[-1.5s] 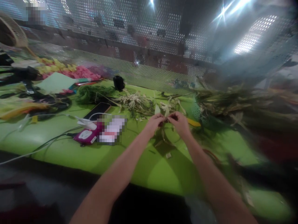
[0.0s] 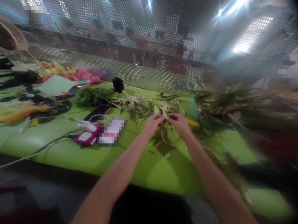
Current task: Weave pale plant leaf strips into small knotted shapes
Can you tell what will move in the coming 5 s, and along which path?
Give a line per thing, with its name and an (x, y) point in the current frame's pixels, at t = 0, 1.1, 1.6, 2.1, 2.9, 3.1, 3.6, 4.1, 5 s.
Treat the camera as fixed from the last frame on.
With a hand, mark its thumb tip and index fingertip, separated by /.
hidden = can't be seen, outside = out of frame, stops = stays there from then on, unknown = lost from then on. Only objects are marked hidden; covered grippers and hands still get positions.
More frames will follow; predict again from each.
yellow-handled scissors: (209, 156) (209, 156) (209, 156) (209, 156) (198, 150) (200, 149) (189, 142) (184, 138) (196, 147)
left hand: (165, 118)/(163, 120) (164, 120)/(162, 119) (165, 120)/(163, 120) (166, 118)/(164, 119) (166, 116)/(163, 116) (166, 116)/(162, 116) (169, 117)/(165, 118) stops
right hand: (166, 118)/(168, 118) (166, 119)/(166, 119) (165, 119)/(168, 119) (166, 117)/(169, 118) (209, 164)/(203, 149) (205, 158)/(202, 145) (182, 146)/(185, 138) (175, 140)/(177, 136) (197, 140)/(193, 135)

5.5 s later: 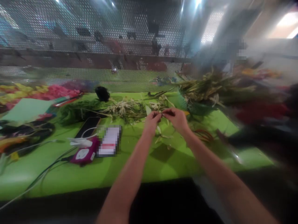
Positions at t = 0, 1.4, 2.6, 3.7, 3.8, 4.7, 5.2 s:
pale woven leaf piece: (159, 114) (163, 113) (167, 115) (164, 114) stops
left hand: (163, 114)/(160, 115) (162, 117)/(160, 112) (168, 117)/(168, 115) (166, 116)/(164, 114) stops
right hand: (163, 114)/(163, 113) (169, 113)/(169, 114) (173, 109)/(174, 109) (168, 114)/(168, 115) (168, 115)/(168, 115) (168, 115)/(168, 116) (169, 115)/(168, 118)

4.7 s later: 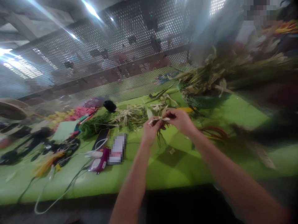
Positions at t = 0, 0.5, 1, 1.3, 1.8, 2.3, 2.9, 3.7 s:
left hand: (163, 121)/(161, 120) (162, 120)/(161, 120) (160, 120)/(159, 120) (160, 120)/(159, 121) (161, 118)/(161, 121) (161, 119)/(159, 121) (160, 123)/(162, 121) (155, 120)/(154, 119)
right hand: (162, 119)/(164, 120) (165, 119)/(165, 122) (163, 119)/(167, 116) (162, 119)/(163, 117) (164, 118)/(164, 119) (164, 117)/(165, 118) (163, 120)/(163, 120) (162, 125)/(161, 125)

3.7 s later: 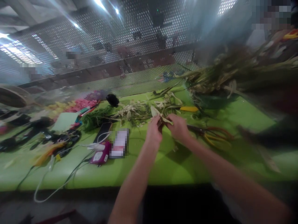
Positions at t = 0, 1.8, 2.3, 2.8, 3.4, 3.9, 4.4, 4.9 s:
pale woven leaf piece: (161, 118) hidden (153, 118) (144, 110) (148, 113) (148, 113) (152, 115) (157, 116)
thin binding strip: hidden hidden hidden hidden hidden hidden (184, 107) (168, 104)

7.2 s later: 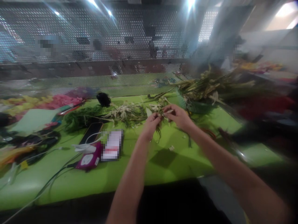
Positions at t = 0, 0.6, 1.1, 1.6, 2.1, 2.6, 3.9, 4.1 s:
thin binding strip: (163, 113) (163, 115) (162, 119) (169, 113) (162, 120) (169, 115) (167, 117) (164, 119)
left hand: (163, 116)/(161, 119) (162, 115)/(160, 116) (158, 114)/(157, 116) (168, 120)/(168, 121) (160, 116)/(159, 117) (164, 117)/(163, 117) (164, 115)/(161, 117) (162, 118)/(161, 118)
right hand: (165, 115)/(165, 112) (162, 117)/(166, 116) (164, 120)/(163, 122) (169, 112)/(170, 112) (165, 123)/(164, 125) (170, 115)/(170, 116) (167, 119)/(168, 120) (166, 120)/(164, 121)

